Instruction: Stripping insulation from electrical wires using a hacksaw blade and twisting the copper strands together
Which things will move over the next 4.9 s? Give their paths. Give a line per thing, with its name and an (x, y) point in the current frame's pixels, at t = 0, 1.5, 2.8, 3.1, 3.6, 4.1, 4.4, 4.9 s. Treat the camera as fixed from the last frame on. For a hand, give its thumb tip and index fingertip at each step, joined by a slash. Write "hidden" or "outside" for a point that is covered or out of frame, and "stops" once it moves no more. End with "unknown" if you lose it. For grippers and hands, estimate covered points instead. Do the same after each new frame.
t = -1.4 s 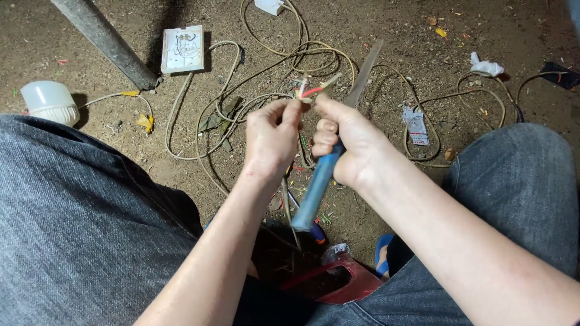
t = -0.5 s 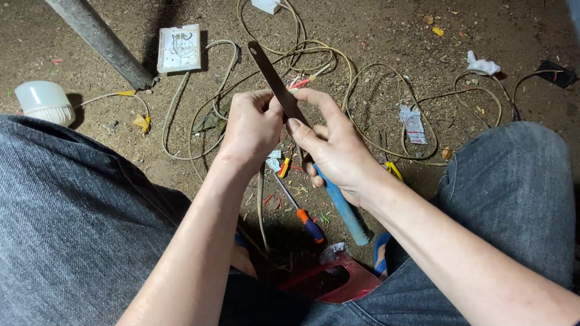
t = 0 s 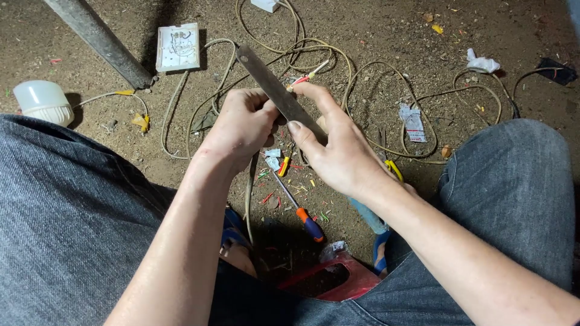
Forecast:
blue-handled knife blade: (314, 138) (320, 142) (336, 129) (338, 136) (359, 120) (344, 140) (335, 145) (343, 141)
beige cable with red and white wires: (281, 98) (291, 122) (291, 115) (295, 111) (301, 101) (299, 99) stops
left hand: (280, 103)/(292, 104) (297, 121)/(300, 123) (290, 115)/(299, 111) (295, 110)/(302, 108) (303, 99)/(325, 108) (297, 106)/(304, 100) (285, 116)/(300, 112) (287, 107)/(293, 122)
right hand: (295, 123)/(294, 90) (307, 140)/(292, 110) (315, 68)/(311, 100) (311, 78)/(308, 110) (353, 79)/(315, 107) (312, 112)/(312, 88) (303, 117)/(304, 85) (306, 113)/(298, 79)

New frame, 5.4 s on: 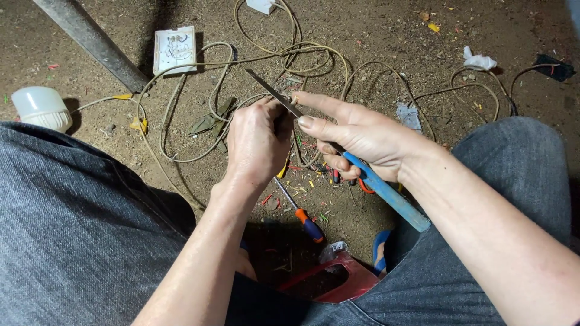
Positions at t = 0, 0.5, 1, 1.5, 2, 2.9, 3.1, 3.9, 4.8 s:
blue-handled knife blade: (337, 149) (332, 156) (329, 157) (324, 156) (323, 157) (340, 136) (338, 126) (403, 109) (358, 153)
beige cable with red and white wires: (288, 107) (289, 114) (288, 115) (289, 116) (289, 117) (273, 98) (285, 96) (313, 91) (243, 88)
left hand: (283, 116)/(289, 123) (285, 132)/(289, 142) (288, 133)/(295, 142) (292, 131)/(295, 142) (291, 130)/(291, 147) (273, 92)/(292, 99) (286, 94)/(295, 92) (324, 104)/(332, 83) (242, 80)/(248, 84)
right hand: (301, 127)/(290, 97) (296, 130)/(295, 109) (293, 130)/(296, 111) (292, 128)/(296, 115) (293, 130)/(297, 119) (308, 82)/(304, 92) (302, 77)/(317, 87) (324, 61)/(345, 79) (330, 127)/(337, 133)

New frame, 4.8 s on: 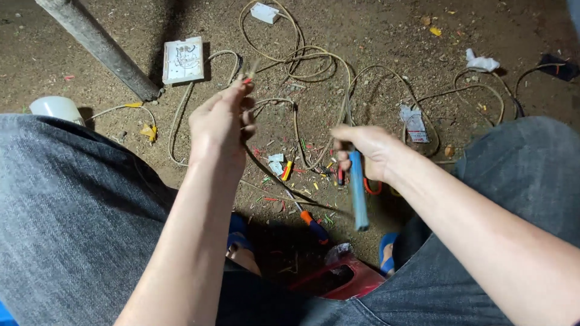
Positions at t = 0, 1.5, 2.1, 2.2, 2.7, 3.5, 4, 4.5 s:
blue-handled knife blade: (354, 154) (376, 171) stops
beige cable with red and white wires: (244, 94) (263, 105) (284, 116) (285, 115) (291, 118) (290, 126) (295, 128) (296, 125)
left hand: (243, 86)/(249, 90) (261, 95)/(262, 100) (274, 77)/(284, 90) (280, 85)/(286, 89) (275, 94)/(273, 91) (268, 108)/(270, 114) (273, 109)/(275, 112) (277, 111)/(271, 108)
right hand: (329, 130)/(337, 136) (264, 108)/(260, 109) (282, 118)/(265, 117) (288, 117)/(274, 118) (290, 116)/(275, 120) (287, 125)/(284, 126) (293, 129)/(292, 129) (294, 120)/(292, 130)

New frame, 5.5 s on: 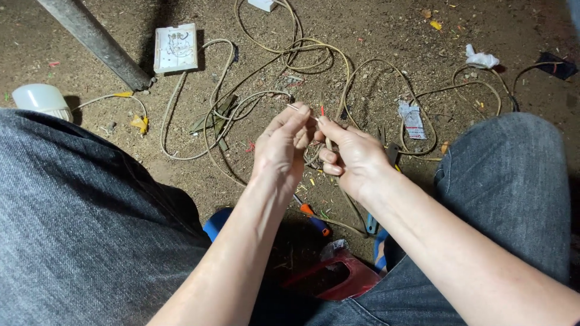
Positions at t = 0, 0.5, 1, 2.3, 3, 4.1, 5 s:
beige cable with red and white wires: (324, 127) (330, 126) (358, 121) (316, 110) (307, 93) (295, 114) (299, 111)
white plug housing half: (274, 153) (274, 153) (274, 153) (260, 101) (269, 89) (280, 96) (283, 95)
left hand: (305, 107)/(302, 109) (324, 113)/(311, 109) (264, 173)/(259, 175) (262, 110)/(262, 110) (262, 84)/(275, 70) (281, 96)/(288, 83) (288, 95)/(289, 88)
right hand: (318, 114)/(324, 128) (325, 116)/(329, 129) (353, 110)/(350, 124) (311, 102)/(314, 111) (307, 86)/(307, 81) (292, 106)/(297, 106) (295, 108)/(298, 102)

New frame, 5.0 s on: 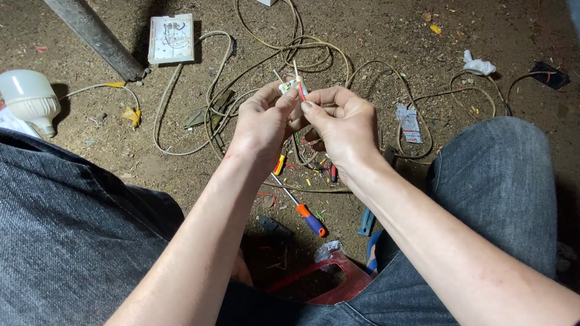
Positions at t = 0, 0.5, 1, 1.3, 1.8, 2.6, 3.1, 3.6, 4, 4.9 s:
beige cable with red and white wires: (305, 109) (307, 111) (306, 113) (309, 110) (312, 110) (304, 116) (311, 123) (311, 131) (305, 130) (312, 136)
white plug housing half: (293, 91) (294, 98) (294, 99) (294, 95) (298, 94) (295, 93) (306, 98) (309, 110) (304, 107) (311, 116)
left hand: (295, 91)/(295, 84) (300, 90)/(301, 89) (303, 93)/(302, 91) (299, 90)/(300, 87) (301, 90)/(307, 87) (307, 89)/(306, 96) (322, 92)/(319, 104) (325, 108)/(322, 115) (317, 107)/(315, 117) (304, 96)/(299, 93)
right hand: (302, 105)/(305, 99) (297, 107)/(308, 105) (296, 107)/(306, 106) (303, 103)/(310, 98) (306, 105)/(311, 102) (296, 110)/(310, 106) (312, 77)/(314, 82) (313, 93)/(314, 93) (313, 96)/(313, 100) (315, 102)/(312, 103)

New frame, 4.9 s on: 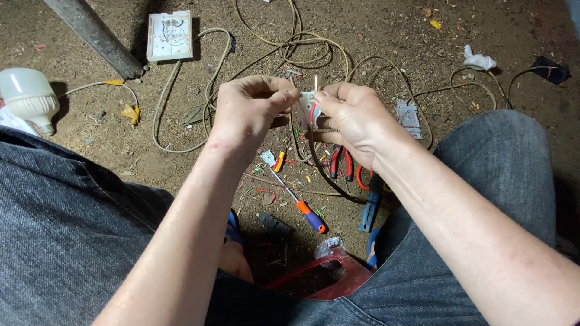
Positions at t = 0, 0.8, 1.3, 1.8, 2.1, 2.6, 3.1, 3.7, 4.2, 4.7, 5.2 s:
beige cable with red and white wires: (310, 130) (306, 138) (310, 132) (314, 132) (314, 134) (313, 132) (317, 133) (311, 131) (316, 132) (314, 138) (319, 139)
white plug housing half: (309, 110) (301, 121) (304, 117) (307, 115) (307, 116) (306, 116) (310, 117) (305, 115) (310, 115) (311, 123) (263, 176)
left hand: (301, 90)/(297, 88) (303, 100)/(301, 103) (298, 101)/(301, 97) (293, 97)/(295, 97) (297, 105)/(296, 102) (298, 103)/(296, 99) (303, 102)/(301, 99) (297, 100)/(294, 98) (303, 92)/(305, 98) (300, 108)/(305, 112) (268, 151)/(269, 155)
right hand: (313, 96)/(310, 97) (300, 110)/(291, 105) (301, 107)/(303, 107) (298, 105)/(305, 104) (298, 105)/(306, 104) (307, 95)/(306, 100) (310, 98)/(307, 103) (305, 96)/(304, 102) (310, 98)/(310, 103) (316, 108)/(315, 105) (325, 110)/(324, 113)

